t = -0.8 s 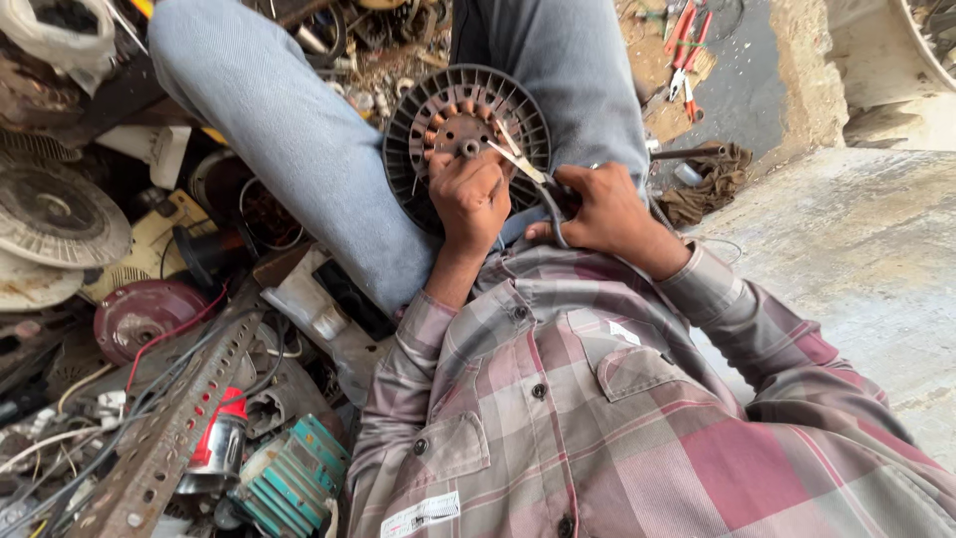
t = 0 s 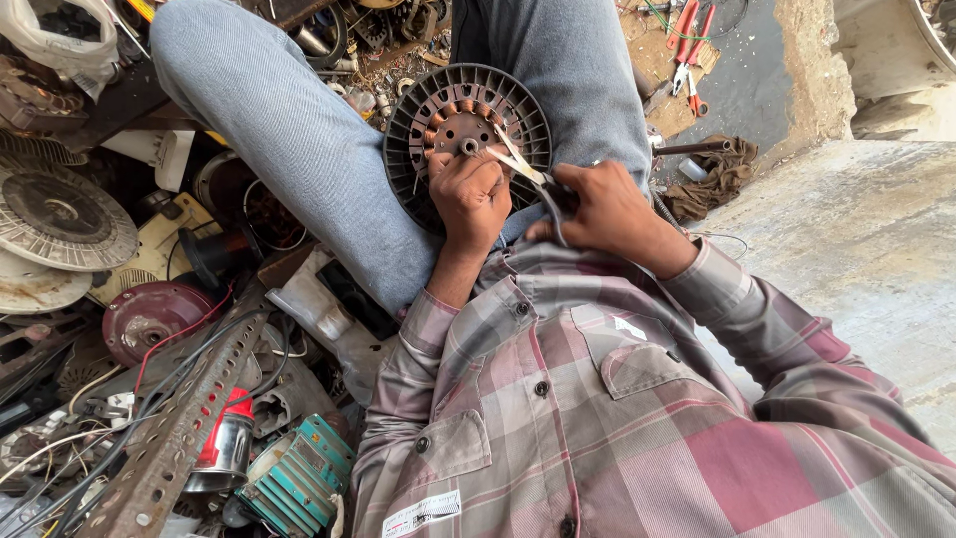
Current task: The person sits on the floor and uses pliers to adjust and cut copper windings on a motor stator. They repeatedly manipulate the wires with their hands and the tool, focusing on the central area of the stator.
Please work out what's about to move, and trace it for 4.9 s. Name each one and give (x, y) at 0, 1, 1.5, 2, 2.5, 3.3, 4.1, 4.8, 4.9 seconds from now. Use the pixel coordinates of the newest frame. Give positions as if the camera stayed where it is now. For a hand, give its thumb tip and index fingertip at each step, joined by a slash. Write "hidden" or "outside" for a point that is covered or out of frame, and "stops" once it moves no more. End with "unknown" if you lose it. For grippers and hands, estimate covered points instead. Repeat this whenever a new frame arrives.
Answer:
metal scissors with dark handles: (535, 176) (538, 149) (514, 119) stops
left hand: (506, 160)/(500, 183) (510, 156)/(503, 175) (506, 158)/(508, 165) (508, 155)/(512, 166) (512, 151)/(511, 164) (509, 150)/(505, 143) (503, 142)/(498, 113) stops
right hand: (531, 229)/(572, 203) (543, 171)/(543, 151) (534, 110)/(545, 131) (523, 138)/(530, 147) (529, 131)/(533, 133) (530, 142)/(527, 135) (513, 160)/(514, 142) (509, 162)/(514, 142) (513, 155)/(521, 141)

